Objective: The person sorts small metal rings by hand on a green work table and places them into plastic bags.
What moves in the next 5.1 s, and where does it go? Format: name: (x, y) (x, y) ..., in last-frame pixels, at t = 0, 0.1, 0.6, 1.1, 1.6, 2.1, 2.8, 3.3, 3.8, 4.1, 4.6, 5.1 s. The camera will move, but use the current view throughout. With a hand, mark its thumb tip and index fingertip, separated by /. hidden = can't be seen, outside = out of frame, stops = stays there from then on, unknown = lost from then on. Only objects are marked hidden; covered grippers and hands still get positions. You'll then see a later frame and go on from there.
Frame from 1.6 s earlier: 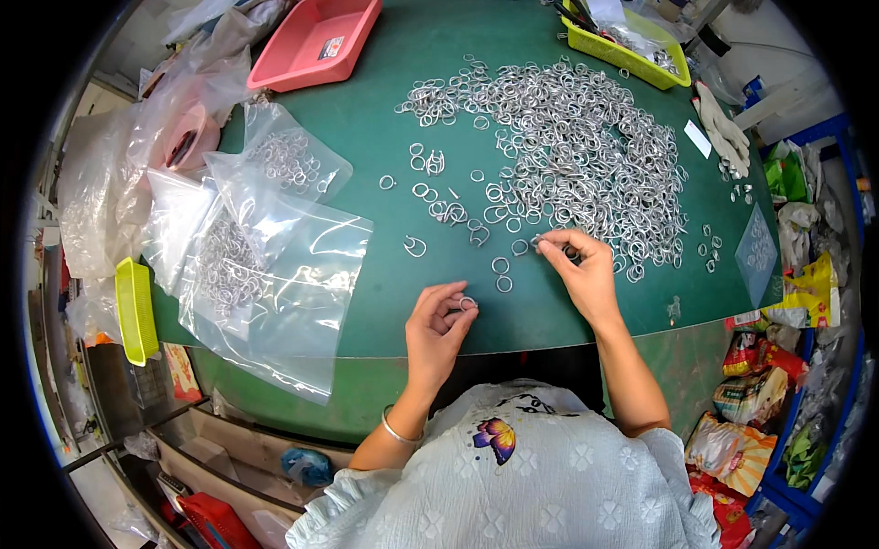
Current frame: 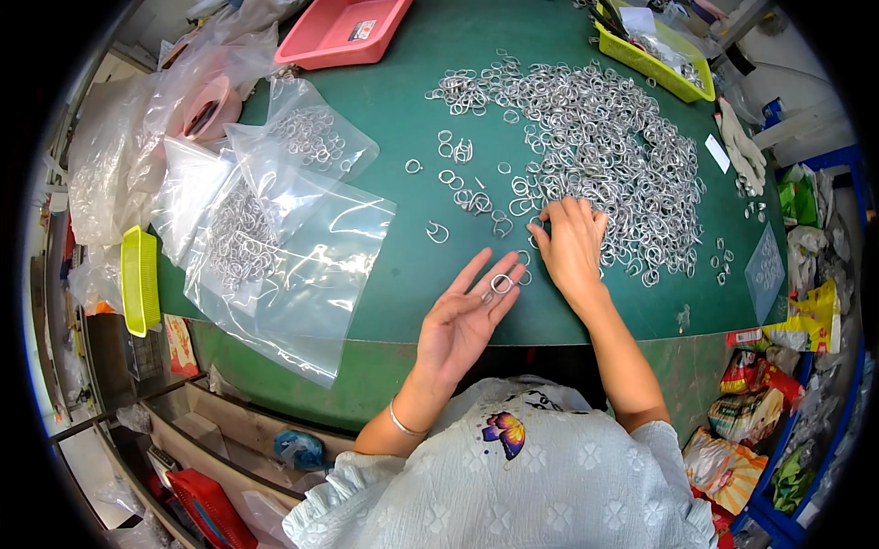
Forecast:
bunch of silver metal rings: (497, 287) (495, 289) (494, 287) (494, 296) (480, 310) hidden hidden (482, 249) (452, 241) (433, 236) (402, 228) (438, 268)
small cluster of silver rings: (472, 202) (472, 202) (472, 202) (472, 202) (472, 202) (473, 198) (473, 199) (474, 200) (487, 225) stops
left hand: (482, 298)/(490, 249) (491, 307)/(488, 250) (486, 305)/(488, 249) (492, 307)/(496, 249) (487, 294)/(497, 269) (483, 231)/(487, 214) (492, 232)/(488, 219) (485, 221)/(498, 224) (439, 206)/(443, 201) (459, 195)/(452, 187) (393, 191)/(400, 210) (439, 247)/(450, 231)
right hand: (538, 228)/(546, 220) (538, 224)/(544, 216) (532, 248)/(526, 241) (516, 288)/(514, 270) (574, 236)/(555, 225) (522, 257)/(529, 254) (507, 173)/(505, 171) (508, 226)/(498, 224) (481, 231)/(485, 224) (489, 177)/(488, 170) (456, 157)/(455, 145) (471, 197)/(478, 195)

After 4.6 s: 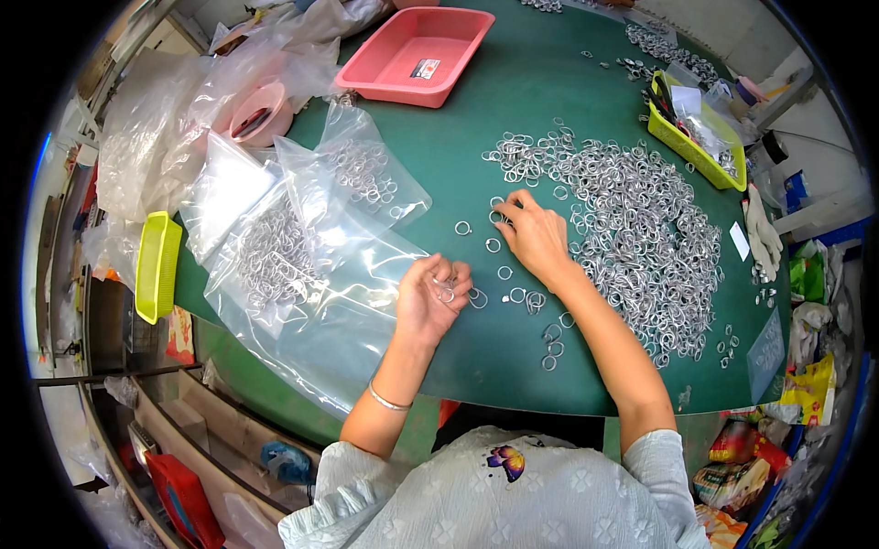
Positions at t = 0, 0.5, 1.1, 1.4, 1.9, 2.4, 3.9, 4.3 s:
bunch of silver metal rings: (444, 290) (470, 330) (487, 358) (495, 383) (494, 389) (489, 381) (492, 391) (495, 392)
handful of silver metal rings: hidden hidden hidden hidden hidden hidden (532, 322) (552, 344)
small cluster of silver rings: (527, 298) (527, 298) (527, 298) (523, 302) (484, 319) stops
left hand: (440, 253)/(445, 272) (475, 312)/(485, 296) (483, 321)/(506, 325) (499, 347)/(514, 349) (505, 364)/(511, 340) (504, 358)/(508, 333) (489, 352)/(508, 370) (492, 354)/(513, 363)
right hand: (501, 224)/(502, 212) (510, 267)/(517, 266) (585, 290)/(591, 267) (529, 328)/(525, 309) (583, 299)/(582, 282) (552, 294)/(557, 286) (545, 317)/(532, 326) (568, 338)/(555, 341)

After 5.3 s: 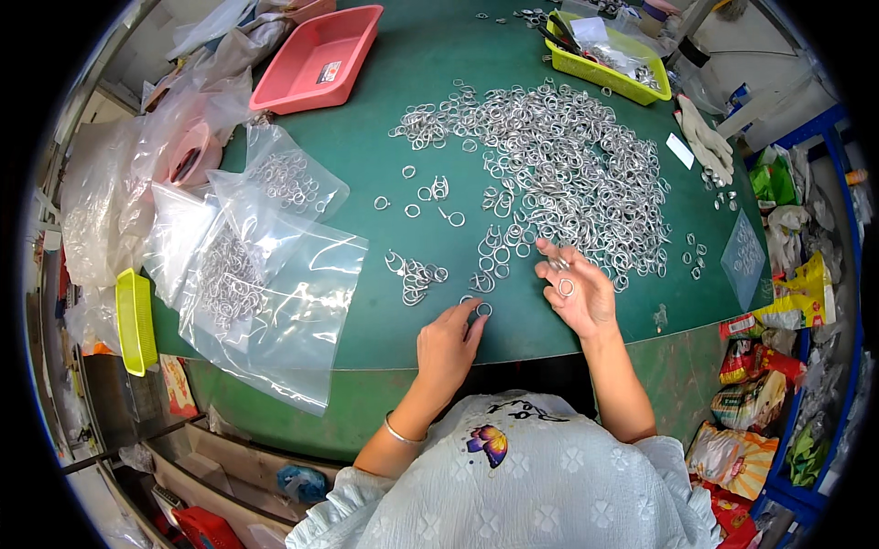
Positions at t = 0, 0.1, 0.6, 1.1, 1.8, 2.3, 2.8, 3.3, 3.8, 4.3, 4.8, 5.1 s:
bunch of silver metal rings: hidden hidden (468, 341) (479, 352) (479, 352) (475, 352) (478, 353) (482, 354) (502, 357) (510, 360) stops
handful of silver metal rings: (564, 285) (568, 283) hidden hidden hidden hidden hidden (582, 297) (599, 298) (630, 314) hidden hidden
silver metal ring: (483, 310) (484, 309) (463, 299) stops
silver metal ring: (467, 301) (468, 300) (448, 293) stops
left hand: (483, 320)/(477, 307) (487, 318)/(480, 301) (477, 309)/(491, 303) (488, 325)/(502, 313) (489, 333)/(500, 318) (483, 332)/(493, 311) (489, 332)/(491, 302) (493, 333)/(504, 310) (513, 337)/(523, 317) (521, 338)/(532, 323) (530, 340)/(538, 326) (524, 341)/(531, 330)
right hand: (575, 258)/(566, 253) (575, 250)/(565, 244) (512, 293)/(508, 284) (497, 275)/(497, 268) (541, 237)/(544, 239) (509, 285)/(503, 278) (518, 245)/(519, 243) (594, 268)/(586, 276) (578, 292)/(580, 282) (643, 284)/(627, 278) (575, 278)/(593, 260) (519, 292)/(528, 264)

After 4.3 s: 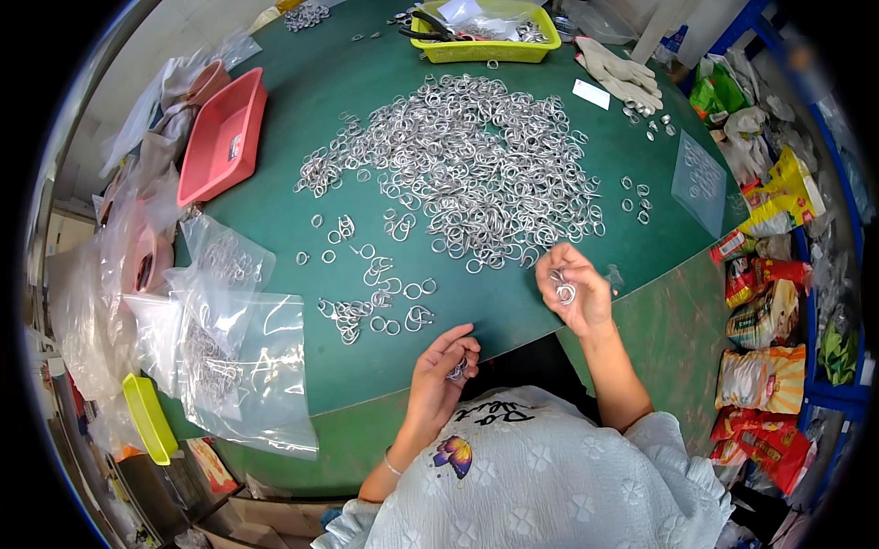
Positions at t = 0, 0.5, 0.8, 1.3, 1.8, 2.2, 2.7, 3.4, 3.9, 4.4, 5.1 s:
bunch of silver metal rings: (457, 369) (464, 368) (460, 369) (460, 369) (469, 353) (463, 366) (460, 367) (436, 368) stops
handful of silver metal rings: (564, 291) hidden hidden hidden (526, 280) hidden hidden hidden hidden hidden hidden
left hand: (461, 346)/(470, 328) (470, 346)/(477, 329) (464, 348)/(470, 335) (465, 347)/(471, 334) (467, 324)/(483, 312) (470, 348)/(478, 323) (466, 351)/(477, 323) (437, 350)/(444, 317) (434, 352)/(443, 330) (437, 348)/(447, 328) (441, 350)/(451, 331)
right hand: (569, 255)/(550, 254) (505, 268)/(522, 243) (448, 301)/(451, 270) (520, 225)/(527, 224) (496, 287)/(500, 277) (514, 265)/(519, 250) (451, 250)/(456, 224) (452, 282)/(453, 256) (447, 224)/(442, 204) (468, 279)/(463, 267) (472, 271)/(471, 263)

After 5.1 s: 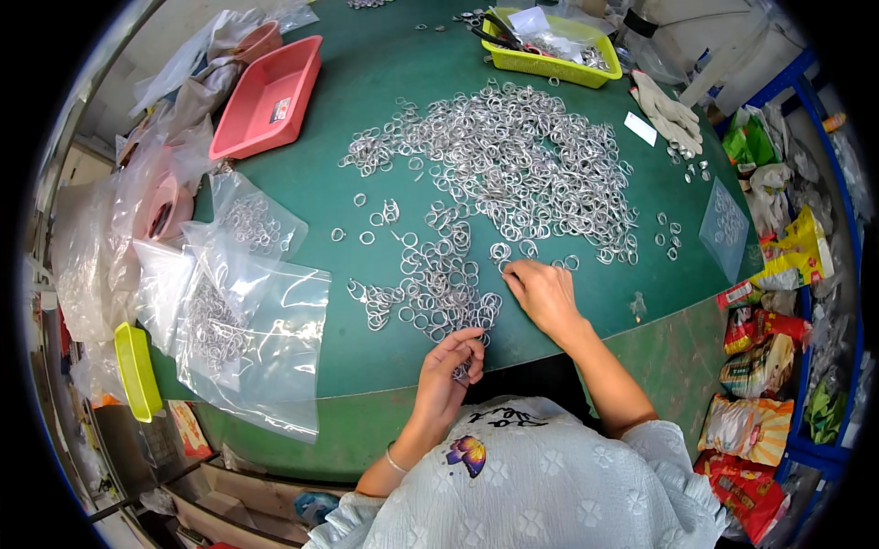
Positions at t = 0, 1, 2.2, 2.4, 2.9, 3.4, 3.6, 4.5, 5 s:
bunch of silver metal rings: (461, 371) (460, 372) (466, 357) (470, 375) (485, 370) (447, 341) (444, 346) (453, 362) (459, 368)
handful of silver metal rings: hidden hidden (515, 314) (540, 279) (583, 279) (592, 240) hidden hidden hidden
left hand: (469, 349)/(482, 332) (468, 350)/(479, 336) (461, 333)/(481, 321) (480, 354)/(500, 343) (491, 351)/(507, 337) (443, 320)/(459, 310) (442, 324)/(452, 308) (456, 331)/(475, 329) (465, 335)/(484, 333)
right hand: (508, 277)/(509, 269) (481, 278)/(477, 272) (488, 318)/(487, 316) (520, 272)/(516, 263) (573, 239)/(559, 238) (566, 226)/(561, 220) (543, 241)/(548, 228) (504, 297)/(499, 272) (475, 285)/(472, 256)

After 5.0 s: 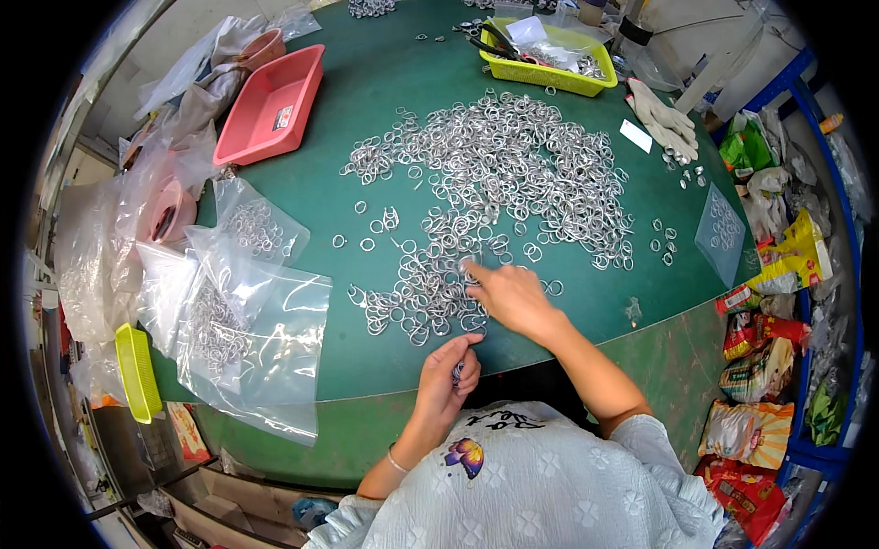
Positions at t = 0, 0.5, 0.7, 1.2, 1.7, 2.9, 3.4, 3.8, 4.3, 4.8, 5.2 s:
bunch of silver metal rings: (457, 372) (456, 371) (457, 370) (469, 357) hidden hidden hidden hidden hidden hidden hidden
handful of silver metal rings: hidden hidden hidden (523, 319) hidden (373, 409) (378, 402) hidden hidden hidden (671, 360)
left hand: (462, 339)/(481, 338) (461, 340)/(477, 338) (462, 338)/(477, 336) (463, 328)/(485, 322) (463, 334)/(482, 355) (388, 424)/(406, 422) (390, 412)/(417, 414) (421, 391)/(447, 407) (440, 386)/(464, 416) (456, 391)/(455, 416) (449, 394)/(446, 420)
right hand: (473, 290)/(471, 262) (491, 246)/(488, 235) (482, 253)/(482, 247) (493, 321)/(491, 320) (534, 267)/(514, 275) (373, 414)/(359, 411) (378, 409)/(366, 401) (405, 408)/(387, 391) (422, 362)/(417, 372) (531, 358)/(532, 364) (691, 351)/(688, 335)

